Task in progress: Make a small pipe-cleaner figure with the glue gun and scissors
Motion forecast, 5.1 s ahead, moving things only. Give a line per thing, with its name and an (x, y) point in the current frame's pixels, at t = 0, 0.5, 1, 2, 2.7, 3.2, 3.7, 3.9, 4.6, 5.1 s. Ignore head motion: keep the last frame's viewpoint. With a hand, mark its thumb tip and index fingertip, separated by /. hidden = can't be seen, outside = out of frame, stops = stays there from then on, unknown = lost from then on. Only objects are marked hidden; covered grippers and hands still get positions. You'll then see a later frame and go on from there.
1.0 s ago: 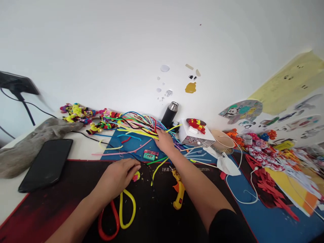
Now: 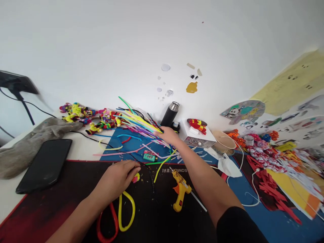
pale pink pipe cleaner: hidden hidden hidden hidden (149, 131) (171, 126) (153, 141) (148, 146) (138, 166) (132, 172)
left hand: (139, 167)/(140, 169) (139, 166)/(140, 169) (138, 165)/(140, 167) (132, 156)/(134, 155) (143, 134)/(146, 130) (142, 133)/(144, 131) unknown
right hand: (153, 133)/(157, 133) (161, 132)/(162, 127) (155, 131)/(155, 132) (153, 134)/(153, 134) (152, 134)/(151, 135) (174, 115)/(172, 120) (164, 147)/(165, 151) (157, 152)/(158, 156) (147, 173)/(146, 177) (138, 181)/(138, 188)

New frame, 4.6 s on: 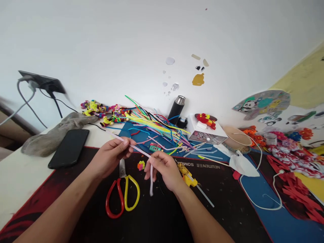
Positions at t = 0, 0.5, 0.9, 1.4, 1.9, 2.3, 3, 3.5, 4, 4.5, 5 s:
pale pink pipe cleaner: (142, 152) (137, 158) (136, 155) (128, 148) (107, 122) (149, 126) (158, 153) (154, 148) (155, 149) (153, 147) (157, 146)
left hand: (132, 140)/(134, 144) (135, 143)/(133, 147) (131, 140)/(130, 142) (117, 131)/(120, 135) (90, 130)/(97, 127) (125, 134)/(127, 133) (139, 148)/(142, 151) (131, 138)/(134, 138) (133, 139)/(134, 140) (137, 144)/(140, 145) (134, 146)/(139, 145)
right hand: (149, 157)/(150, 164) (142, 167)/(143, 174) (143, 166)/(142, 172) (145, 166)/(143, 169) (162, 149)/(160, 155) (157, 152)/(151, 153) (168, 146)/(160, 148) (166, 146)/(159, 149) (166, 146)/(158, 149) (167, 146)/(159, 147) (164, 149)/(155, 153)

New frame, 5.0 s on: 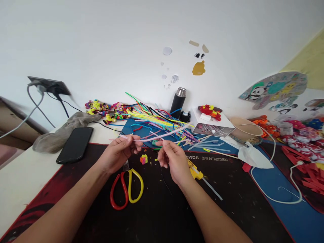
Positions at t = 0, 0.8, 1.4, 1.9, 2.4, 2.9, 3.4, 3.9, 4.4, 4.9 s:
pale pink pipe cleaner: (157, 138) (159, 142) (153, 140) (150, 139) (148, 138) (144, 131) (152, 131) (156, 130) (151, 131) (151, 134)
left hand: (133, 138)/(139, 138) (137, 138)/(141, 138) (128, 132)/(130, 131) (125, 129)/(128, 129) (124, 128)/(128, 129) (119, 126)/(122, 123) (112, 121)/(119, 116) (112, 122)/(119, 118) (130, 133)/(137, 133) (127, 131)/(130, 129)
right hand: (164, 140)/(156, 145) (168, 137)/(159, 139) (167, 137)/(159, 145) (163, 137)/(159, 144) (166, 136)/(163, 142) (167, 130)/(166, 136) (168, 125)/(167, 129) (174, 123)/(173, 128) (171, 125)/(170, 129) (163, 128)/(162, 132)

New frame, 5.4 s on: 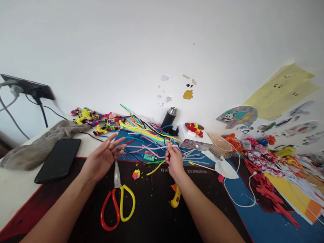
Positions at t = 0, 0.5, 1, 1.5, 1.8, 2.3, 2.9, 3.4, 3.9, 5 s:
purple pipe cleaner: hidden hidden hidden hidden hidden hidden hidden hidden (162, 132) (162, 124)
left hand: (112, 139)/(118, 134) (118, 142)/(124, 138) (120, 144)/(126, 141) (123, 146)/(129, 143) (125, 147)/(130, 144) (125, 148)/(131, 144) (127, 148)/(131, 145) (127, 148)/(132, 145) (128, 148)/(132, 145) (129, 149)/(135, 146)
right hand: (168, 142)/(166, 144) (171, 132)/(168, 134) (154, 138)/(154, 137) (150, 146)/(149, 143) (151, 144)/(150, 143) (163, 132)/(160, 134) (149, 147)/(149, 142) (156, 139)/(156, 138) (167, 131)/(165, 133) (169, 126)/(169, 131)

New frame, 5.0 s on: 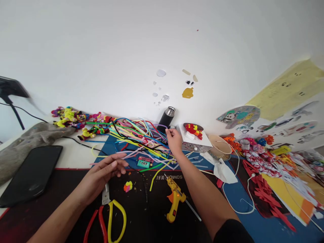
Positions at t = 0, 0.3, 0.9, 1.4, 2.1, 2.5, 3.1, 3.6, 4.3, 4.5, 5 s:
purple pipe cleaner: (159, 126) (160, 126) (125, 166) (117, 167) (128, 169) (128, 171) (120, 171) (116, 176) (116, 170) (73, 200) (71, 190)
left hand: (118, 161)/(126, 155) (119, 162)/(127, 155) (118, 169)/(133, 166) (110, 157)/(116, 163) (110, 154)/(116, 163) (105, 150)/(110, 159) (99, 147)/(104, 157) (94, 149)/(98, 158) (93, 146)/(92, 160) (93, 147)/(91, 162) (98, 144)/(93, 163)
right hand: (166, 129)/(166, 133) (175, 130)/(173, 136) (132, 174)/(133, 178) (140, 179)/(142, 186) (157, 176)/(158, 185) (150, 185)/(151, 188) (147, 192)/(145, 191) (139, 204)/(139, 205) (154, 182)/(154, 189) (173, 155)/(169, 160) (173, 148)/(172, 145)

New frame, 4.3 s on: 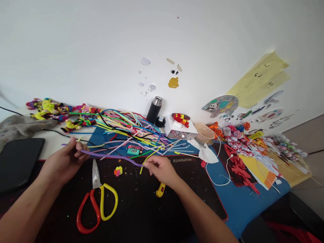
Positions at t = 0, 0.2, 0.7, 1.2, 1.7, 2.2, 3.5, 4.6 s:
purple pipe cleaner: (105, 156) (61, 186) (58, 175) (60, 179) (67, 185) (133, 170) hidden (132, 179)
purple pipe cleaner: hidden hidden hidden hidden hidden (156, 137) (175, 142) (168, 146)
left hand: (78, 135)/(78, 149) (78, 137)/(77, 150) (84, 133)/(79, 150) (85, 137)/(82, 151) (92, 140)/(90, 156) (146, 130)/(143, 145) unknown
right hand: (142, 164)/(142, 171) (161, 141)/(157, 146) (162, 136)/(161, 134) (165, 135)/(166, 135) (165, 136)/(165, 137) (161, 137)/(159, 135) (181, 143)/(178, 142) (127, 173)/(125, 167)

